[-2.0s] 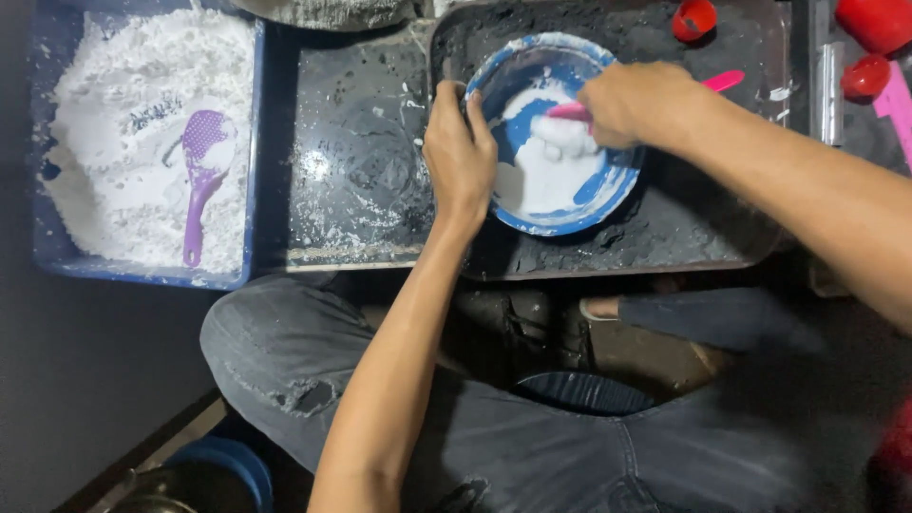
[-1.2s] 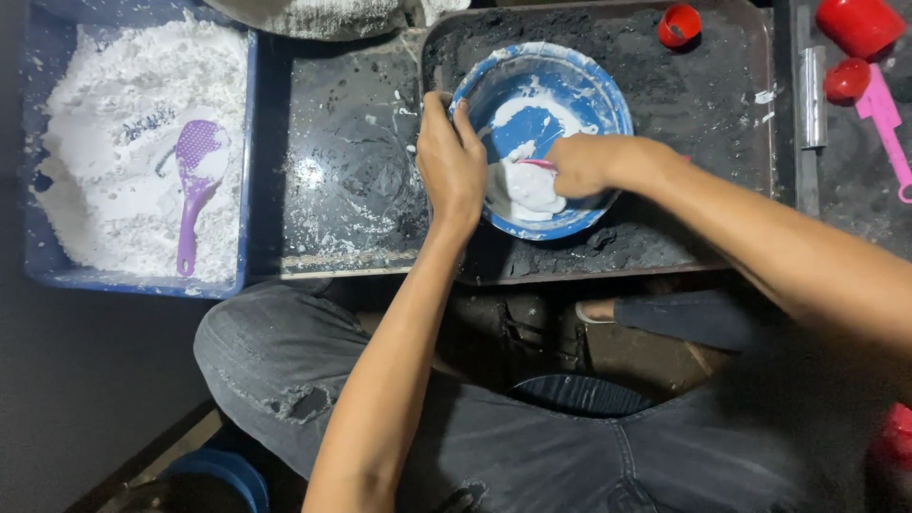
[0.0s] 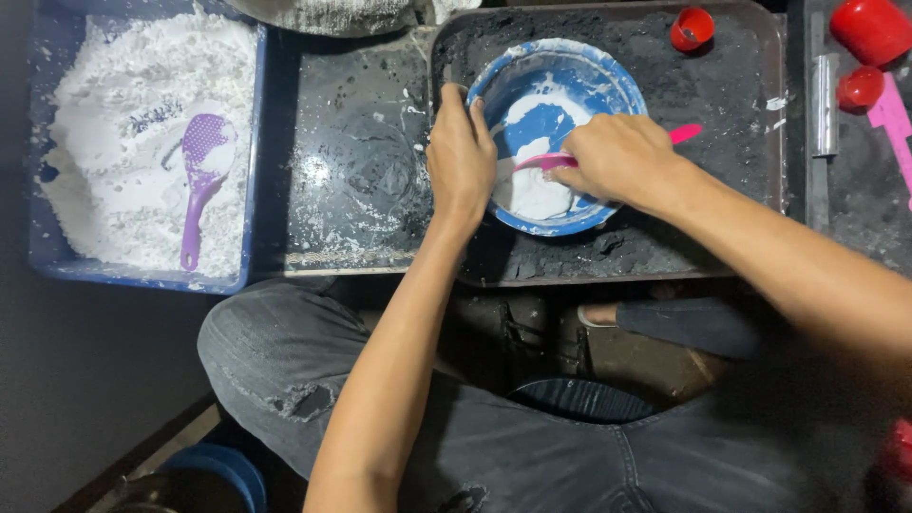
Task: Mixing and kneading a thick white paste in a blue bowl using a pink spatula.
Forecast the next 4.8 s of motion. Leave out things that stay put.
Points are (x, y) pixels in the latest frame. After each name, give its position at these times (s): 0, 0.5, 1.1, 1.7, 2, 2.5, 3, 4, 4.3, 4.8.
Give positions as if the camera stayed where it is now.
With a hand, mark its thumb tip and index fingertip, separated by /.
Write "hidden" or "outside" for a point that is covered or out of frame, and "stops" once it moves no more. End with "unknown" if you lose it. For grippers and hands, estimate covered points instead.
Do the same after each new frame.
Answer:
pink spatula: (596, 151) (584, 133) (596, 140) (595, 153) (599, 155) (600, 169) (596, 163) stops
right hand: (550, 177)/(579, 176) (535, 160)/(549, 151) (562, 171)/(554, 147) (566, 177)/(555, 150) (562, 191)/(555, 157) (560, 182)/(555, 170) (532, 190)/(579, 180) (560, 192)/(569, 192) (534, 200)/(545, 173) (528, 195)/(564, 184)

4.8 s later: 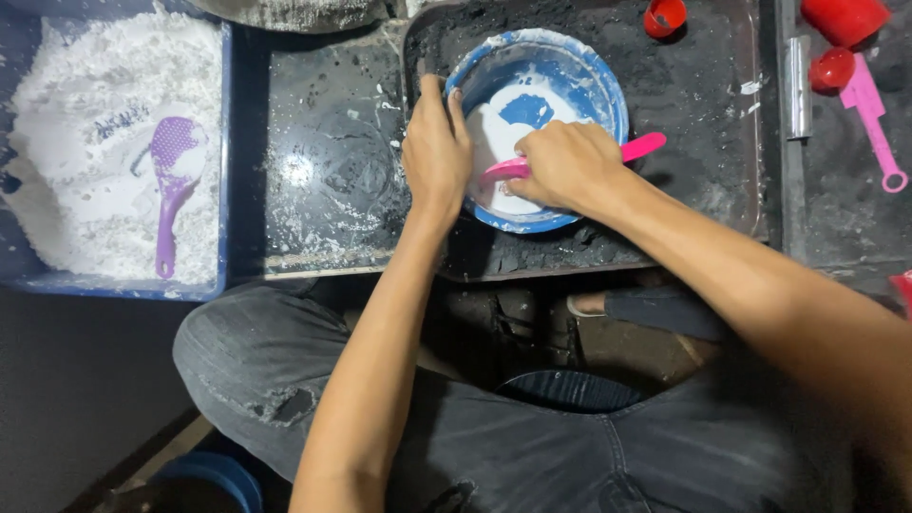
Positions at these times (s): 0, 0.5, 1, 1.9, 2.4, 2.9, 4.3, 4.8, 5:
pink spatula: (570, 160) (576, 161) (572, 165) (573, 167) (584, 151) (576, 152) (558, 152) (591, 79) (600, 60)
right hand: (507, 190)/(542, 177) (531, 186)/(543, 182) (530, 183)/(545, 186) (543, 186)/(551, 187) (552, 163)/(545, 141) (534, 170)/(546, 172) (535, 162)/(525, 160) (520, 106)/(568, 81) (548, 91)/(583, 92)

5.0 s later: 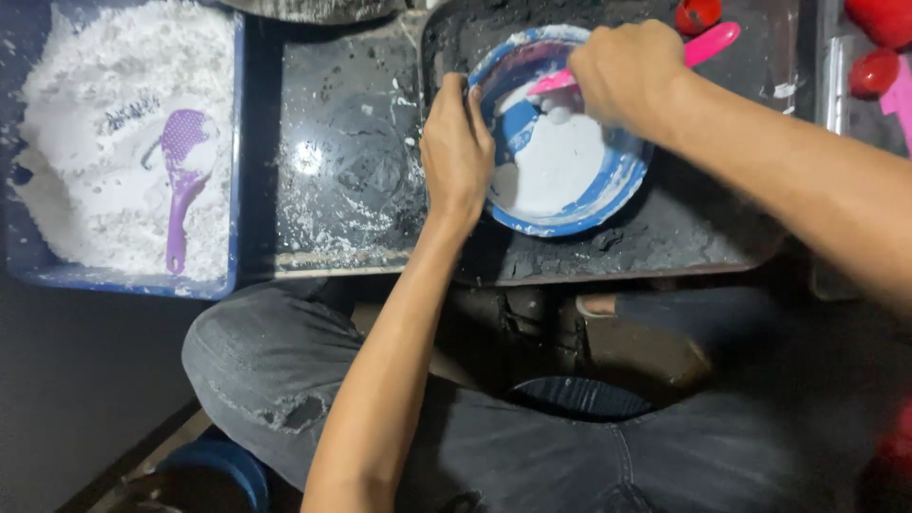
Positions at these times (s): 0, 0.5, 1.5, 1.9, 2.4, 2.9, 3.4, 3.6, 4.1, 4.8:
pink spatula: (627, 64) (649, 110) (623, 201) (596, 100) (575, 126) (578, 170) (624, 143) (629, 141) (622, 134) (634, 111)
right hand: (570, 95)/(607, 96) (608, 141)/(625, 123) (620, 196)/(591, 166) (602, 122)/(607, 124) (563, 136)/(566, 148) (544, 184)/(547, 190) (624, 161)/(617, 157) (616, 154)/(611, 159) (598, 152)/(594, 151) (634, 123)/(632, 123)

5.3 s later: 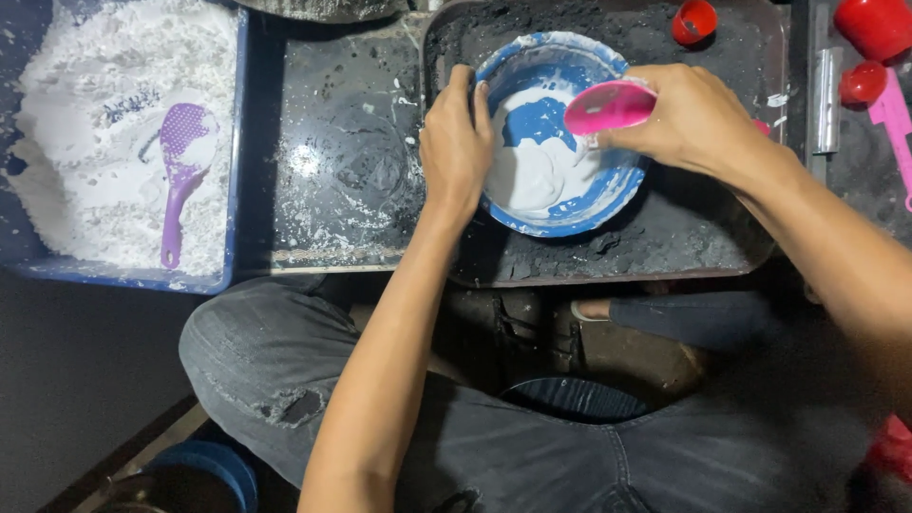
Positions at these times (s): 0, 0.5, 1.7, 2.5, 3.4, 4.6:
pink spatula: (648, 111) (630, 120) (539, 132) (629, 77) (596, 149) (594, 113)
right hand: (600, 143)/(616, 126) (581, 155)/(600, 119) (528, 143)/(538, 155) (602, 81)/(605, 84) (596, 160)/(612, 163) (592, 110)/(585, 99)

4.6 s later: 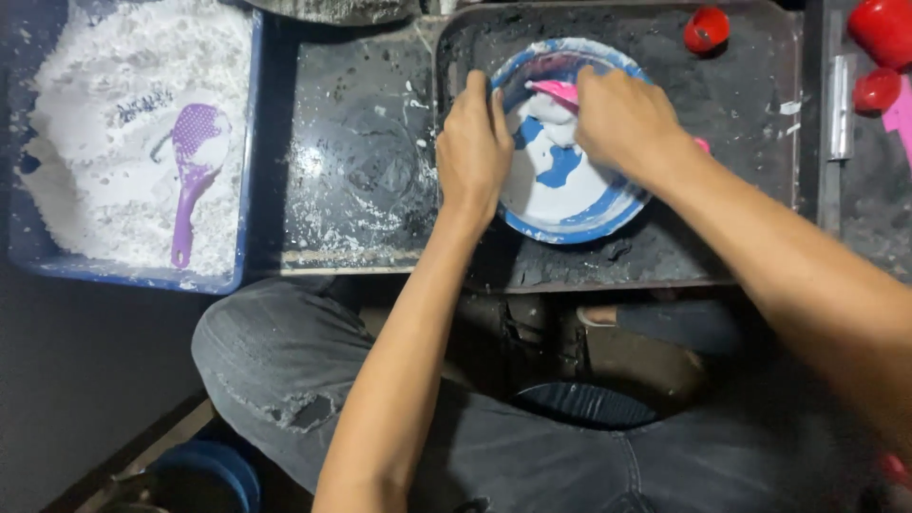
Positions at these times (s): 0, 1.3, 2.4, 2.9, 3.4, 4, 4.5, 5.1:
pink spatula: (610, 114) (637, 104) (637, 70) (674, 96) (662, 133) (637, 166) (612, 177) (657, 99)
right hand: (608, 111)/(600, 100) (612, 112)/(606, 107) (604, 76)/(613, 99) (647, 112)/(643, 120) (633, 165)/(633, 161) (604, 188)/(599, 190) (587, 178)/(573, 182) (651, 100)/(628, 82)

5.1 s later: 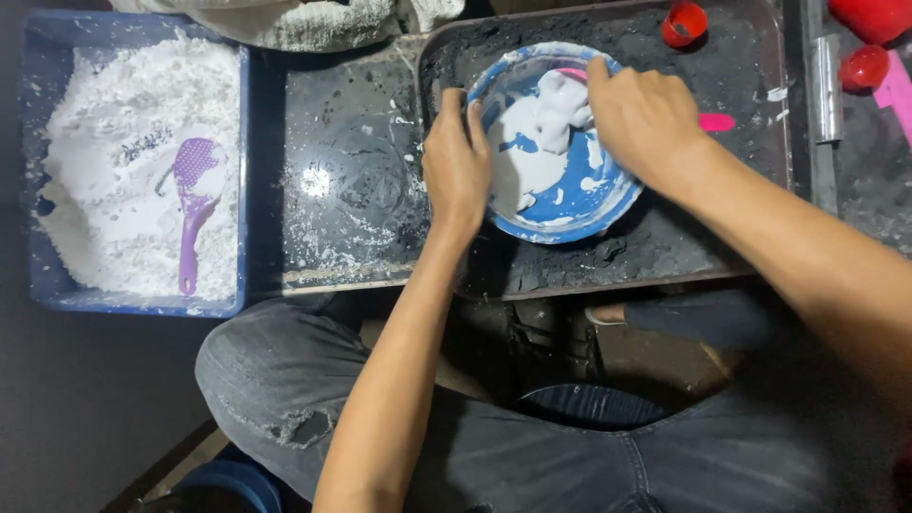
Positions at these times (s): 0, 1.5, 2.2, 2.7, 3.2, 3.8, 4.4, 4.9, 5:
pink spatula: (634, 100) (579, 135) (584, 181) (612, 172) (643, 109) (631, 149) (604, 222) (607, 155) (609, 157)
right hand: (628, 101)/(604, 85) (526, 160)/(536, 148) (563, 185)/(548, 186) (597, 169)/(583, 167) (635, 116)/(623, 119) (609, 166)/(605, 168) (574, 221)/(566, 202) (574, 178)/(576, 165) (569, 183)/(588, 175)

